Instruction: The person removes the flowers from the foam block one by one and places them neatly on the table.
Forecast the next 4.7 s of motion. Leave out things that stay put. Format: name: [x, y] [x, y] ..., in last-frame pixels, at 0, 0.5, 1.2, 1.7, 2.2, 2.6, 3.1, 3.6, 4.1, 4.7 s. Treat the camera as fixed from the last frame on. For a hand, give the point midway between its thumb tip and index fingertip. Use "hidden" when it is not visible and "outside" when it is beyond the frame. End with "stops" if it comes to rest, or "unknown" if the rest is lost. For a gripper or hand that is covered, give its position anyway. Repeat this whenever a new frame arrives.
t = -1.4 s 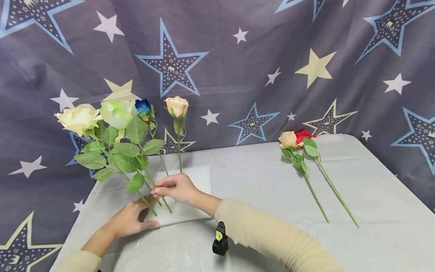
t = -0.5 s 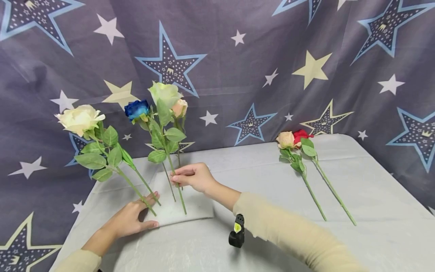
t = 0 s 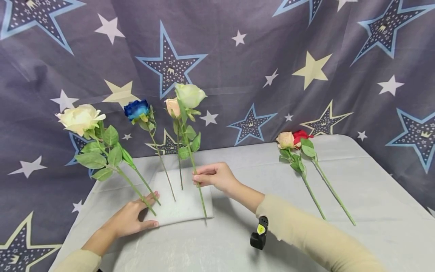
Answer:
pale green rose: [188, 145] [217, 145] [250, 151] [265, 154] [276, 162] [281, 167] [286, 174] stops
right hand: [190, 176] [218, 173] [249, 177] [265, 179] [276, 184] [281, 186] [285, 188] [287, 180] [267, 161] [220, 152]

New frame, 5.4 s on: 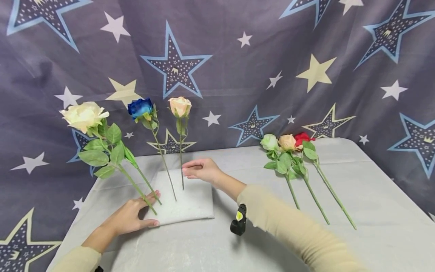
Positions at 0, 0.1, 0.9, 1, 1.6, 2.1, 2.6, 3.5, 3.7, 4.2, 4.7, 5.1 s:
blue rose: [158, 144] [158, 144] [152, 145] [154, 145] [171, 146] [167, 149] [173, 146] [179, 146] [179, 146] [178, 147] [175, 146] [178, 134]
right hand: [179, 169] [175, 172] [165, 181] [164, 182] [168, 177] [167, 177] [169, 172] [173, 166] [173, 166] [171, 173] [171, 173] [174, 164]

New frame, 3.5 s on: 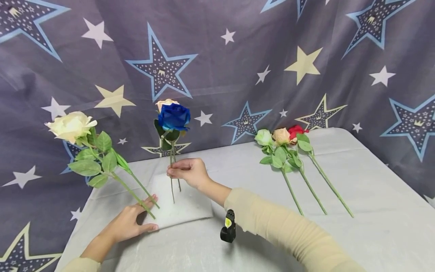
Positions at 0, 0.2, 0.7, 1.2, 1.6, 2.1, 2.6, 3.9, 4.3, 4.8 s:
blue rose: [171, 149] [172, 148] [170, 149] [168, 149] [169, 137] [200, 146] [225, 152] [263, 168] stops
right hand: [166, 169] [167, 169] [165, 176] [165, 177] [167, 167] [200, 172] [224, 176] [263, 181] stops

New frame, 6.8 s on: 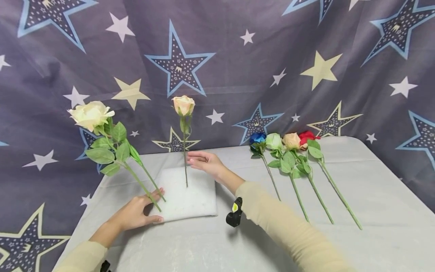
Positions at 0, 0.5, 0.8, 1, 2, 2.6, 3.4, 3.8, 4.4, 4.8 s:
peach rose with thin dark stem: [184, 137] [187, 140] [187, 140] [188, 136] [217, 145] [235, 161] [247, 174] [248, 171] [249, 176] [249, 176]
right hand: [186, 157] [182, 163] [182, 163] [181, 159] [211, 164] [231, 175] [242, 181] [244, 178] [247, 174] [240, 167]

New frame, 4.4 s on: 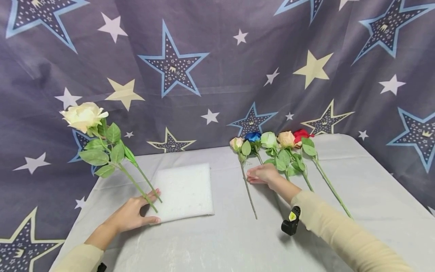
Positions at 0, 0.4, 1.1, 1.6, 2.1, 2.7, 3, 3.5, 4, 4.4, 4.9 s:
large cream rose: [109, 154] [109, 154] [109, 154] [109, 154] [109, 154] [109, 154] [116, 155] [168, 153] [174, 151] [175, 153] [179, 148]
right hand: [243, 173] [236, 167] [200, 168] [174, 176] [152, 187] [134, 186] [134, 187] [146, 184] [161, 182] [162, 180] [167, 167]

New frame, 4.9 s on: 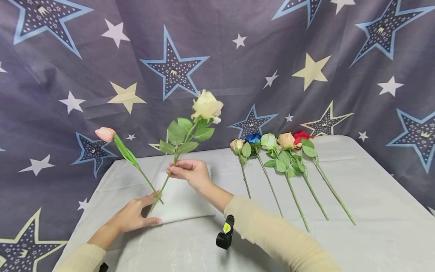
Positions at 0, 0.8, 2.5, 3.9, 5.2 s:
large cream rose: [180, 150] [220, 159] [233, 178] stops
pink tulip: [130, 158] [130, 158] [130, 158] [130, 158] [160, 158]
right hand: [168, 168] [216, 172] unknown

